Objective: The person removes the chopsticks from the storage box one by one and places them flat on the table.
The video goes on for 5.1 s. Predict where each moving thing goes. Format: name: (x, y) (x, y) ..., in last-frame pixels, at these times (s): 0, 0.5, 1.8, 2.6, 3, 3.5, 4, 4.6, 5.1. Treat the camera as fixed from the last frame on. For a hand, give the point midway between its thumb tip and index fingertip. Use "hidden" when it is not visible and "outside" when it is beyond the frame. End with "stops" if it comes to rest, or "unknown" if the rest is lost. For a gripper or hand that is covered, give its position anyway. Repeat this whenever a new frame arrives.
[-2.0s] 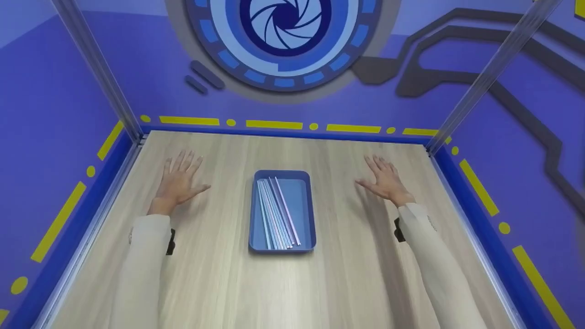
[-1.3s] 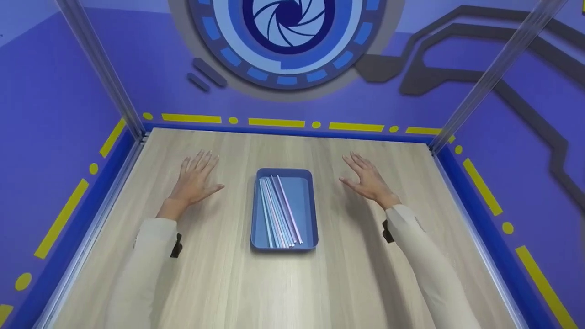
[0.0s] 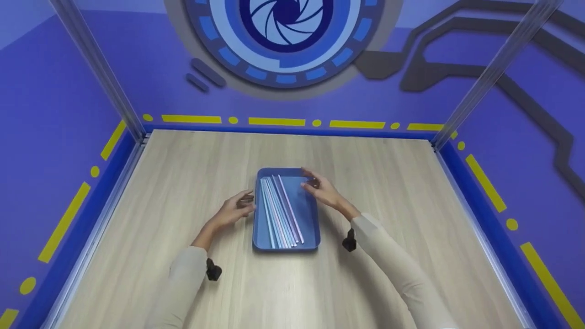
pink chopstick: (291, 208) (291, 208) (290, 208) (292, 203) (294, 202) (302, 198) (319, 199) (324, 206) (326, 209)
right hand: (305, 180) (295, 194) (289, 203) (293, 198) (295, 197) (305, 193) (323, 193) (326, 201) (328, 205)

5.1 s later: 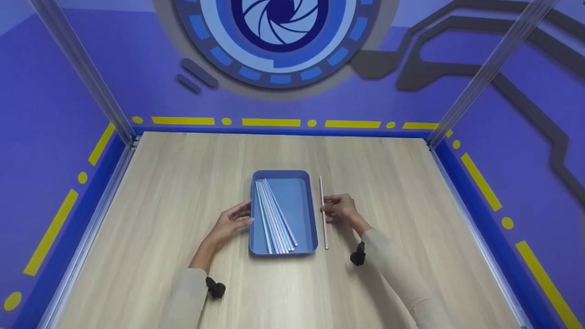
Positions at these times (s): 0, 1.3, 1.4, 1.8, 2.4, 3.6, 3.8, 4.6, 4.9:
lavender chopstick: (281, 212) (281, 212) (281, 212) (281, 212) (281, 212) (289, 210) (287, 209) (292, 207) (301, 206)
right hand: (325, 207) (326, 196) (321, 190) (291, 191) (279, 204) (286, 202) (285, 203) (292, 198) (300, 196)

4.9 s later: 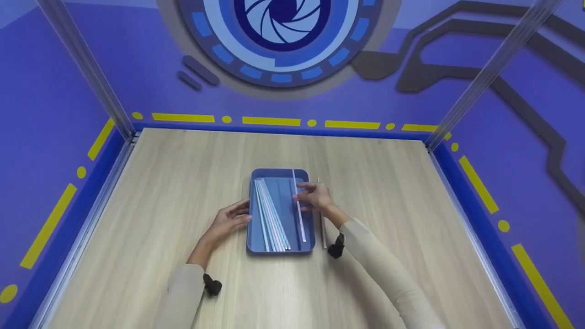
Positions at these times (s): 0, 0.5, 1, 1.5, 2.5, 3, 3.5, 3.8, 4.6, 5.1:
lavender chopstick: (299, 205) (317, 202) (329, 212) stops
right hand: (298, 195) (318, 193) (332, 201) (332, 205) (331, 205) (333, 199) (314, 189) (303, 193) (276, 206) (282, 210)

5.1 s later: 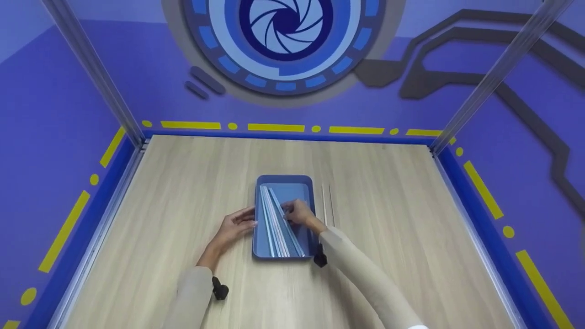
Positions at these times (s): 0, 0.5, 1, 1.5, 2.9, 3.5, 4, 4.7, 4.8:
light blue chopstick: (287, 220) (290, 220) (291, 219) (287, 214) (331, 205) (343, 210) (343, 219) stops
right hand: (286, 216) (288, 216) (289, 212) (288, 207) (332, 196) (346, 201) (345, 208) stops

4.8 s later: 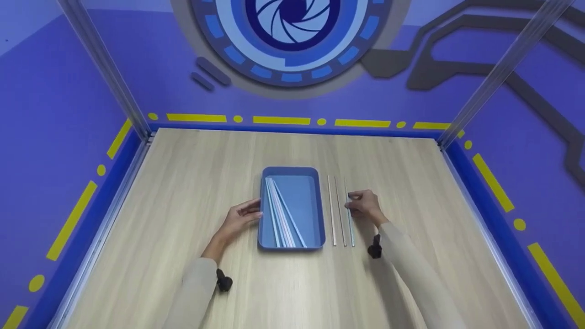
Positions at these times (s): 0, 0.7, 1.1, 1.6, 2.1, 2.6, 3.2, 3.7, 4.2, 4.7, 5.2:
light blue chopstick: (289, 213) (289, 213) (289, 213) (289, 213) (290, 213) (291, 210) (296, 206) (301, 204) (312, 202) (330, 200) (349, 204)
right hand: (350, 203) (340, 192) (313, 192) (289, 204) (287, 205) (289, 201) (295, 195) (301, 194) (313, 191) (331, 190) (350, 193)

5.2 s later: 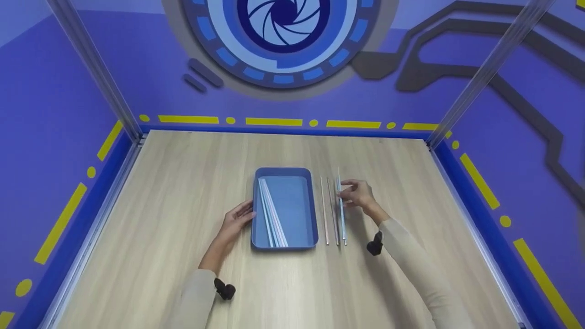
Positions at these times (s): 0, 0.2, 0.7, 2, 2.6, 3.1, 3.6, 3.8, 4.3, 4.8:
light blue chopstick: (341, 203) (347, 203) (351, 209) stops
pale blue chopstick: (276, 212) (276, 212) (276, 212) (276, 212) (276, 212) (276, 212) (276, 212) (276, 212) (283, 212) (287, 204)
right hand: (342, 192) (349, 193) (353, 198) (353, 200) (326, 187) (291, 193) (278, 204) (276, 205) (280, 206) (285, 197)

